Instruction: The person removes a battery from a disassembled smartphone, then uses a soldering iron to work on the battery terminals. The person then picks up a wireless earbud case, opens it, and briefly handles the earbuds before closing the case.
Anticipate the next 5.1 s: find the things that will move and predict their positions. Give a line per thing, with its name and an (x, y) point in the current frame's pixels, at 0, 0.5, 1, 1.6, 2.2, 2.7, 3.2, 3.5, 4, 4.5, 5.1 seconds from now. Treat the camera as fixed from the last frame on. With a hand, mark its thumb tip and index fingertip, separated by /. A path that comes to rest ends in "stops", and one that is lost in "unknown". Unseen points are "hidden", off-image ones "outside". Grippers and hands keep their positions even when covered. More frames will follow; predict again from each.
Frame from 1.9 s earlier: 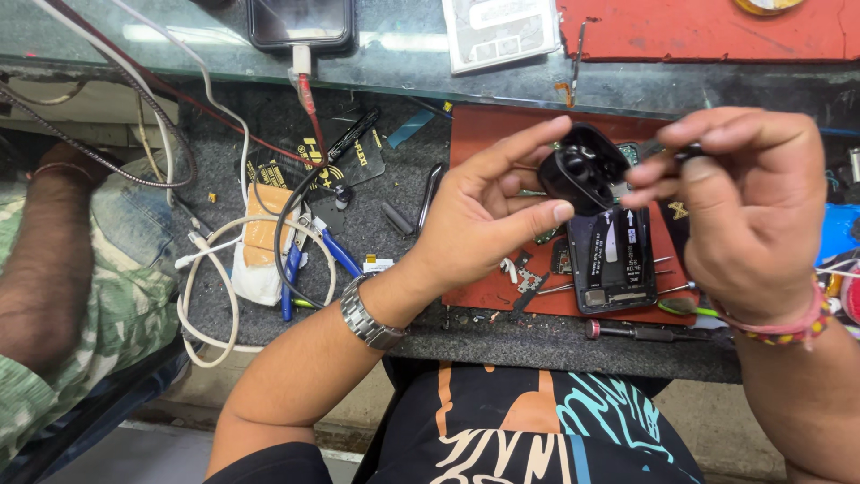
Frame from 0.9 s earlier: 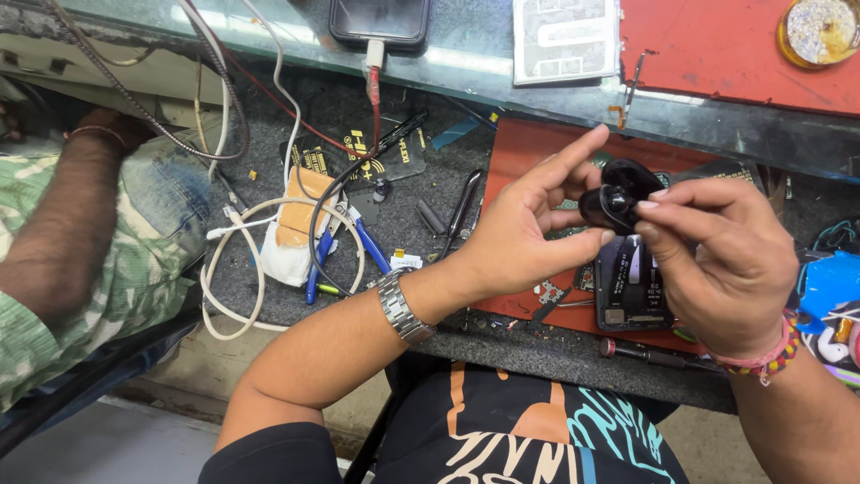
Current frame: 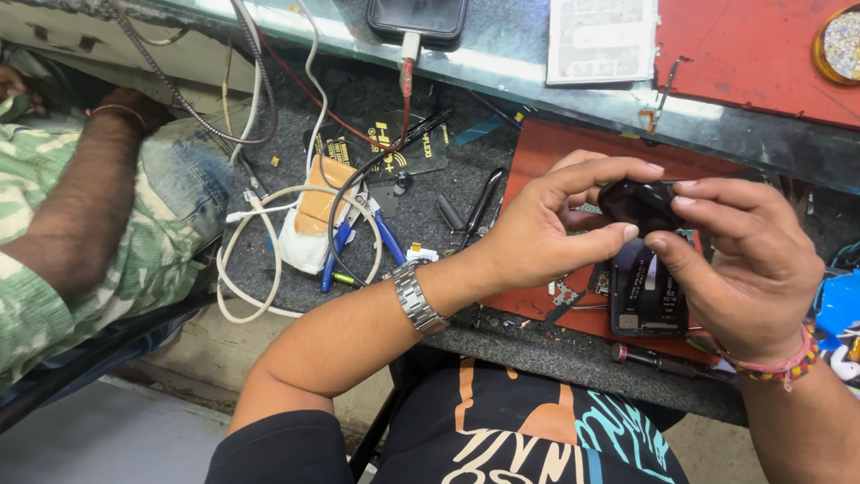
black earbud charging case: (640, 204) (657, 213) (649, 215) (638, 217) (637, 217) (619, 239) (614, 233) (621, 210) (579, 143) (604, 174) (609, 191)
red charging cable with white plug: (352, 130) (352, 130) (310, 91) (297, 72) (296, 65) (378, 89) (364, 112) (349, 115) (390, 108) (403, 98) (408, 92)
left hand: (629, 238)/(647, 181) (631, 230)/(637, 157) (425, 49)/(391, 51) (418, 45)/(393, 55) (401, 40)/(382, 22) (587, 196)/(620, 191) (589, 214)/(623, 214) (585, 204)/(620, 193) (539, 139)/(574, 109) (571, 172)/(601, 129) (594, 198)/(617, 157)
right hand: (650, 243)/(680, 199) (645, 257)/(682, 189) (637, 252)/(674, 189) (625, 256)/(660, 195) (622, 255)/(660, 194) (611, 279)/(653, 213) (592, 281)/(639, 172) (569, 276)/(560, 246) (633, 242)/(587, 229) (608, 248)/(587, 250) (608, 260)/(594, 272)

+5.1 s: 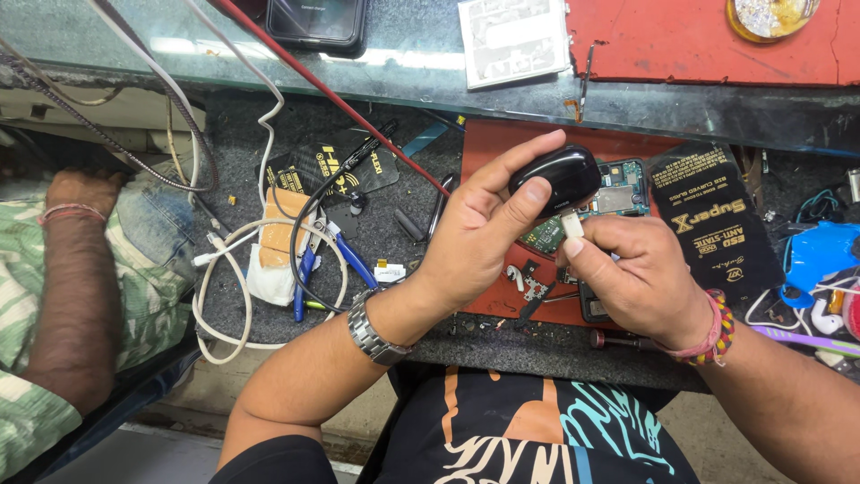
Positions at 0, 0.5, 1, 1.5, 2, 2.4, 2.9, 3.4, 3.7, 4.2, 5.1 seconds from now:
black earbud charging case: (556, 179) (559, 180) (569, 181) (607, 218) (592, 201) (600, 218) (594, 225) (602, 237) (587, 203) (584, 189) (589, 196)
black wireless earbud: hidden hidden hidden (626, 237) (615, 213) (631, 233) (651, 258) (641, 249) (619, 208) (608, 192) (615, 205)
red charging cable with white plug: (347, 109) (342, 126) (343, 120) (334, 134) (348, 124) (336, 122) (335, 120) (335, 119) (333, 126) (317, 145) (317, 137)
left hand: (541, 189)/(561, 143) (558, 219)/(556, 137) (560, 227)/(561, 183) (586, 266)/(598, 221) (566, 252)/(571, 190) (557, 252)/(578, 203) (549, 249)/(570, 203) (559, 256)/(579, 216) (571, 257)/(566, 197) (545, 215)/(568, 209) (539, 208)/(567, 213)
right hand: (572, 247)/(563, 260) (572, 239)/(555, 262) (592, 234)/(577, 219) (655, 191)/(629, 178) (636, 225)/(651, 185) (613, 234)/(637, 195) (634, 270)/(675, 252) (631, 263)/(666, 223) (624, 252)/(662, 191) (595, 235)/(631, 182) (590, 244)/(634, 181)

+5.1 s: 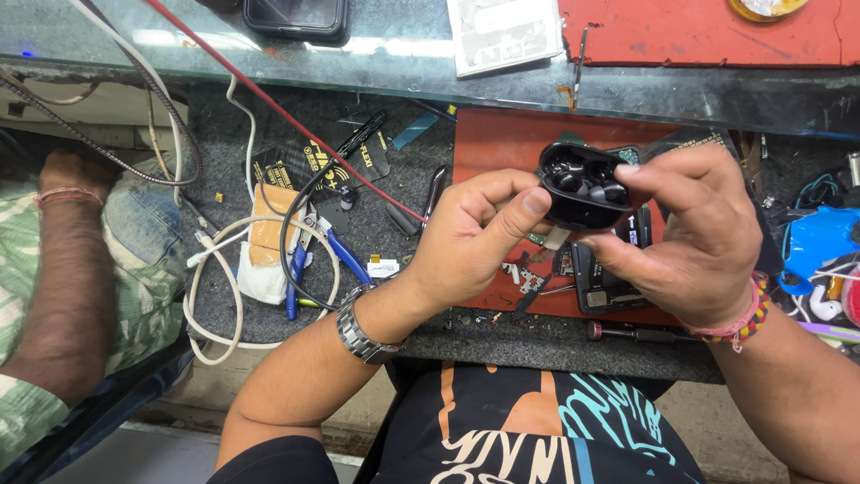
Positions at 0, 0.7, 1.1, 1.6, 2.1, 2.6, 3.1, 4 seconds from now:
red charging cable with white plug: (302, 130) (295, 132) (293, 133) (324, 112) (303, 134) (299, 130) (307, 128) (311, 122)
left hand: (534, 199)/(563, 202) (550, 242)/(570, 160) (552, 239)/(571, 164) (556, 238)/(552, 136) (560, 232)/(556, 146) (558, 229)/(560, 159) (559, 233)/(548, 161) (553, 224)/(542, 177)
right hand: (586, 234)/(631, 169) (593, 233)/(628, 172) (591, 236)/(626, 174) (594, 231)/(653, 158) (590, 227)/(625, 182) (586, 221)/(619, 174) (558, 239)/(565, 226) (575, 216)/(577, 205)

